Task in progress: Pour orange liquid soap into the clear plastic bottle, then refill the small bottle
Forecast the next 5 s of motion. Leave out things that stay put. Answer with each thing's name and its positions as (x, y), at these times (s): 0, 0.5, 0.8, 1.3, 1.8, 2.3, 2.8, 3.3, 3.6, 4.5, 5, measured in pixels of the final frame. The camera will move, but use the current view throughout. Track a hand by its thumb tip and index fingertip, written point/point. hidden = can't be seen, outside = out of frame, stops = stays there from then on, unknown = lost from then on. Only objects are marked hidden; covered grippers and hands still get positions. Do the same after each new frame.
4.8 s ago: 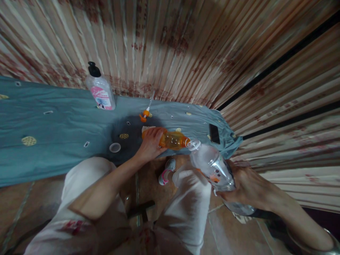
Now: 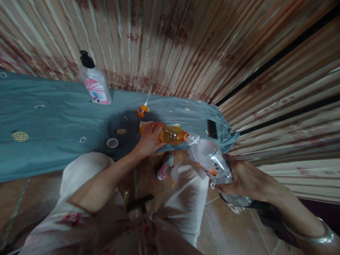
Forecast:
large clear plastic bottle: (219, 168) (219, 168) (219, 168) (219, 168) (217, 167) (212, 166) (209, 163) (208, 162) (211, 162) (208, 164) (209, 169)
right hand: (220, 183)/(219, 167) (219, 183)/(219, 170) (218, 182)/(219, 173) (218, 182)/(218, 168) (218, 181)/(217, 164) (209, 180)/(214, 161) (202, 175)/(214, 150) (203, 172)/(213, 150) (205, 172)/(216, 150) (205, 175)/(212, 151) (205, 181)/(215, 156)

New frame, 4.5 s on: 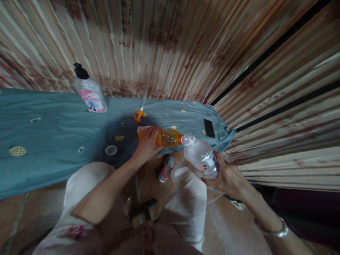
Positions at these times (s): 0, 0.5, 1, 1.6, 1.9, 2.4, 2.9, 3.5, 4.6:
large clear plastic bottle: (207, 164) (208, 168) (209, 166) (211, 168) (210, 165) (210, 165) (212, 164) stops
right hand: (205, 175)/(210, 151) (205, 181)/(212, 156) (205, 177)/(213, 154) (209, 178)/(215, 155) (207, 176)/(215, 153) (208, 177)/(215, 152) (210, 176)/(216, 153) stops

